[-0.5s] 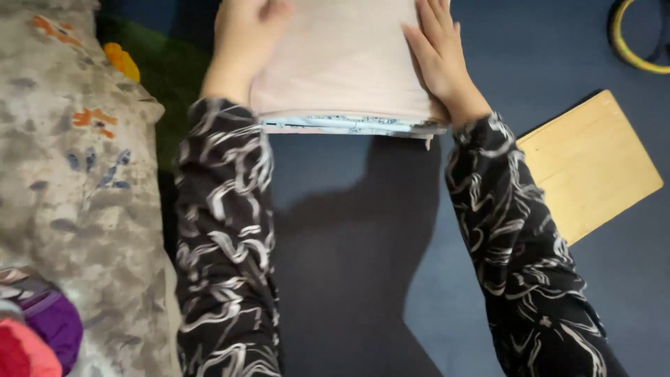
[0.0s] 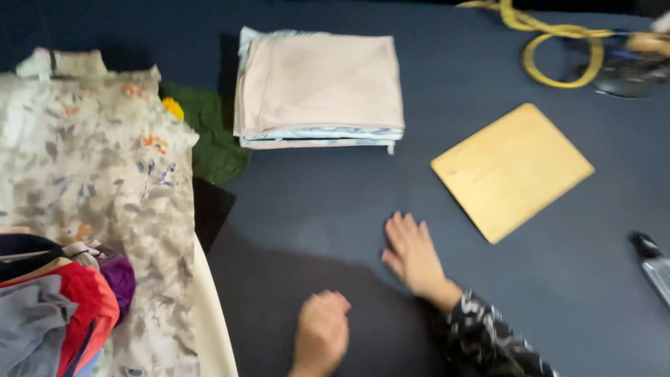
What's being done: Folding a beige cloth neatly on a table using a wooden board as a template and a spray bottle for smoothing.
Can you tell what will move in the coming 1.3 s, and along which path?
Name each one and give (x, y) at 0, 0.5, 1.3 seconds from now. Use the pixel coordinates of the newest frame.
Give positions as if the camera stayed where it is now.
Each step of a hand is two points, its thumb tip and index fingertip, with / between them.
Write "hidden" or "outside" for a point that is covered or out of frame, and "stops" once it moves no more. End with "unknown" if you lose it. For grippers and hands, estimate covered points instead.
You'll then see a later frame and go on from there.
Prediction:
left hand: (340, 312)/(346, 300) outside outside
right hand: (385, 254)/(389, 224) outside outside

